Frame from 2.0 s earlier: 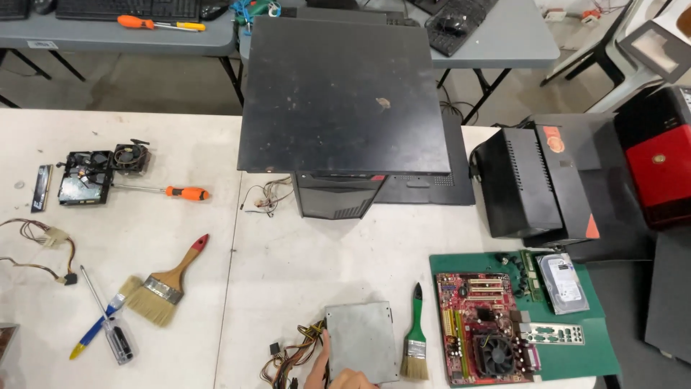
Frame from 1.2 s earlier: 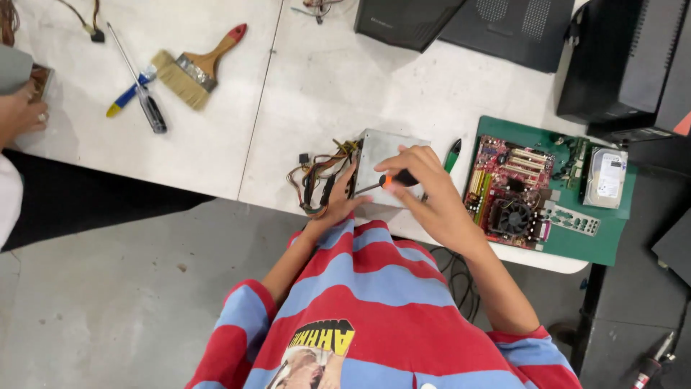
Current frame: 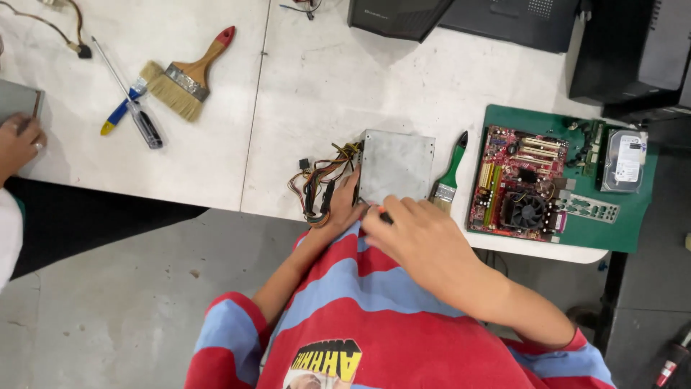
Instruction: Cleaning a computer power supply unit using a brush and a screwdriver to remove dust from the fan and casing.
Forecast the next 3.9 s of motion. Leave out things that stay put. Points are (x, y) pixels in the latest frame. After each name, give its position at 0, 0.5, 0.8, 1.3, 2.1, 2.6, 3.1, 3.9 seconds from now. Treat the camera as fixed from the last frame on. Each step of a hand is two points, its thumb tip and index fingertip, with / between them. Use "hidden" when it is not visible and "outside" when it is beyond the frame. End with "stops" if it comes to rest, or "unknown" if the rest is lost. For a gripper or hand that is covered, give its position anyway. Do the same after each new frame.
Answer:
orange and black screwdriver: (383, 216) (390, 218) (381, 194) (380, 197) (400, 203) (398, 216) stops
left hand: (369, 204)/(360, 162) (365, 199)/(361, 196) (364, 198)/(356, 197) (366, 193)/(351, 194) (361, 200)/(363, 193) (363, 189)/(359, 192) (373, 218)/(364, 214) (373, 206)/(359, 195)
right hand: (372, 231)/(381, 218) (362, 215)/(351, 198) (376, 207)/(403, 202) (367, 210)/(373, 180) (389, 217)/(405, 207) (410, 228)/(419, 201) (356, 250)/(344, 213) (394, 223)/(395, 203)

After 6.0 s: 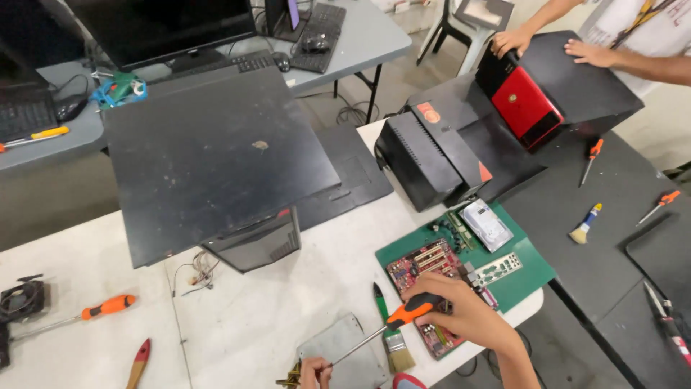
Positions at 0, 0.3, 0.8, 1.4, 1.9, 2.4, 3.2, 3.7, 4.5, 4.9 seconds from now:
orange and black screwdriver: (393, 323) (430, 335) (397, 324) (373, 344) stops
power supply unit with cables: (341, 357) (341, 357) (341, 357) (341, 357) (341, 357) (341, 357) (341, 357) (341, 357) (327, 371) (324, 366)
left hand: (325, 365)/(329, 370) (341, 349)/(342, 349) (319, 371)/(330, 363) (358, 357)/(359, 355) (418, 350)/(414, 334) (420, 289)/(415, 277) (390, 309)/(381, 297) (310, 375)/(297, 372) outside/(267, 388) (283, 380)/(282, 375)
right hand: (413, 316)/(403, 301) (461, 340)/(459, 327) (408, 345)/(419, 336) (386, 377)/(390, 354) (415, 351)/(415, 342) (426, 282)/(420, 282) (425, 229)/(421, 226) (396, 297)/(393, 275) outside/(295, 357) outside/(294, 352)

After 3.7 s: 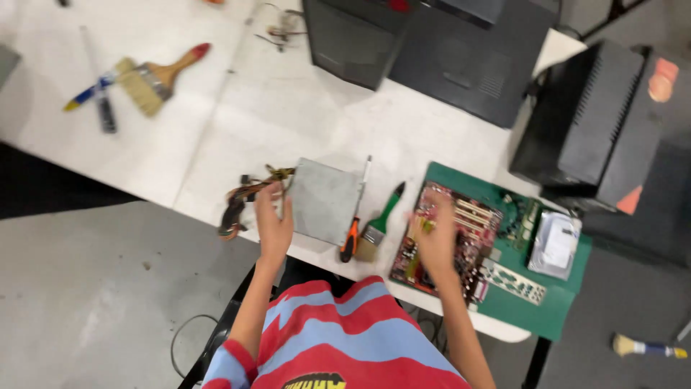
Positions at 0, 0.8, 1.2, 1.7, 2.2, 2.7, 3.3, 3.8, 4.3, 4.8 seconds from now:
power supply unit with cables: (324, 202) (299, 208) (299, 204) (290, 210) (292, 212) (283, 214) (298, 216) (297, 209) (305, 211) (305, 211)
grey metal power supply cover: (325, 202) (319, 208) (314, 206) (307, 212) (312, 213) (305, 214) (324, 219) (324, 219) (323, 218) (329, 205)
left hand: (286, 197)/(279, 184) (271, 210)/(249, 173) (267, 182)/(270, 179) (257, 179)/(262, 177) (264, 178)/(267, 176) (274, 193)/(266, 180) (294, 219)/(294, 210) (291, 206)/(297, 202) (290, 203)/(285, 221) (293, 197)/(288, 215)
right hand: (409, 212)/(426, 193) (310, 256)/(288, 175) (305, 249)/(290, 170) (293, 256)/(282, 173) (289, 253)/(285, 172) (297, 253)/(286, 170) (332, 231)/(370, 214) (346, 223)/(355, 234) (354, 219)/(352, 227) (361, 222)/(340, 241)

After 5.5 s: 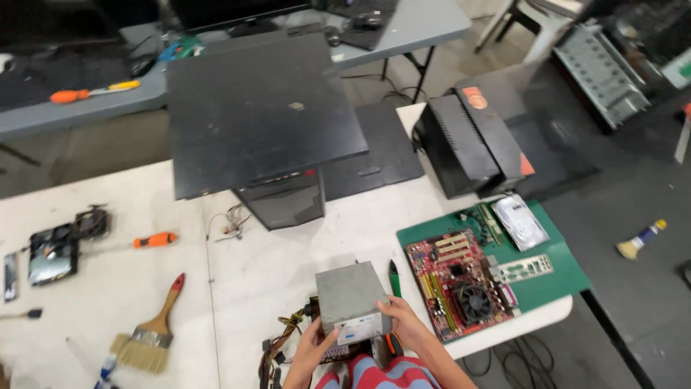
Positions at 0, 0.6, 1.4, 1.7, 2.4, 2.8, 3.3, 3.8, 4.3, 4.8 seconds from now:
power supply unit with cables: (343, 340) (343, 340) (344, 317) (346, 314) (350, 317) (349, 319) (351, 319) (345, 320) (340, 326) (345, 317)
grey metal power supply cover: (352, 303) (354, 288) (347, 270) (343, 268) (344, 270) (344, 272) (342, 274) (343, 272) (340, 278) (338, 278)
left hand: (338, 325)/(334, 312) (329, 303)/(325, 296) (328, 269)/(337, 279) (324, 269)/(333, 284) (326, 276)/(334, 292) (325, 280)/(334, 297) (326, 280)/(332, 297) (328, 284)/(321, 284) (326, 292)/(317, 292) (325, 291)/(314, 290)
right hand: (377, 300)/(374, 296) (404, 273)/(385, 281) (349, 303)/(349, 304) (355, 297)/(355, 305) (355, 307)/(355, 316) (354, 306)/(352, 318) (354, 310)/(353, 315) (350, 312)/(350, 317) (342, 313)/(343, 306) (347, 305)/(351, 306)

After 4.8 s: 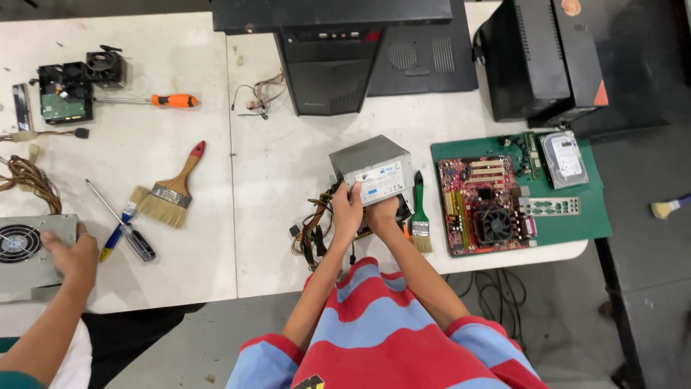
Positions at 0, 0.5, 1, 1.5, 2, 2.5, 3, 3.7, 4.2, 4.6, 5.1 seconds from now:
power supply unit with cables: (369, 212) (372, 213) (375, 206) (375, 206) (378, 197) (377, 191) (371, 199) (370, 205) (378, 202) (378, 216) (366, 226)
grey metal power supply cover: (374, 170) (371, 165) (366, 140) (408, 141) (455, 98) (457, 111) (461, 115) (468, 109) stops
left hand: (360, 179)/(345, 179) (349, 165)/(353, 181) (351, 164)/(339, 160) (412, 168)/(396, 158) (422, 190)/(398, 175) (423, 197)/(388, 173) (417, 201)/(388, 189) (411, 208)/(390, 196) (403, 205)/(371, 194) (377, 210)/(364, 204) (366, 217)/(370, 208)
right hand: (371, 202)/(375, 203) (380, 208)/(379, 204) (413, 176)/(412, 171) (421, 147)/(416, 145) (439, 96)/(451, 77) (431, 105)/(439, 90) (434, 113)/(439, 103) (432, 124)/(445, 105) (418, 231)/(434, 217) (422, 227)/(435, 216) (427, 235)/(433, 227)

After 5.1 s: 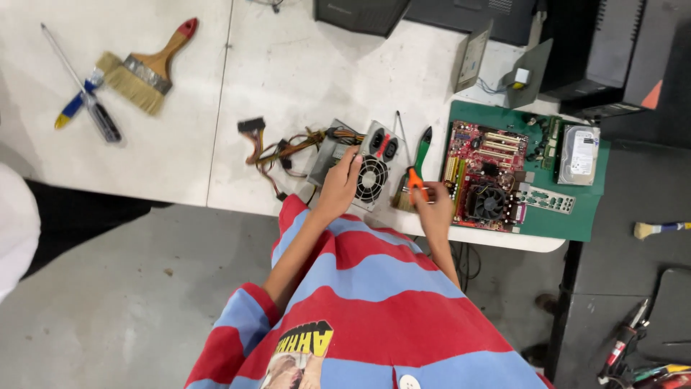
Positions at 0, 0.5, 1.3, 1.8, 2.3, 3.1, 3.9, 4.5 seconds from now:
orange and black screwdriver: (412, 174) (471, 200) (447, 193) (433, 206) (442, 193) (440, 193) (431, 188) (424, 193)
left hand: (357, 154)/(363, 146) (360, 163)/(359, 159) (355, 165)/(357, 162) (353, 163)/(356, 161) (361, 167)/(362, 162) (357, 163)/(357, 156) (355, 164)/(356, 160) (355, 165)/(356, 161)
right hand: (413, 191)/(422, 186) (538, 210)/(513, 208) (527, 207)/(489, 210) (494, 233)/(467, 231) (455, 182)/(509, 202) (456, 215)/(484, 202) (476, 213)/(447, 205) (442, 222)/(441, 191)

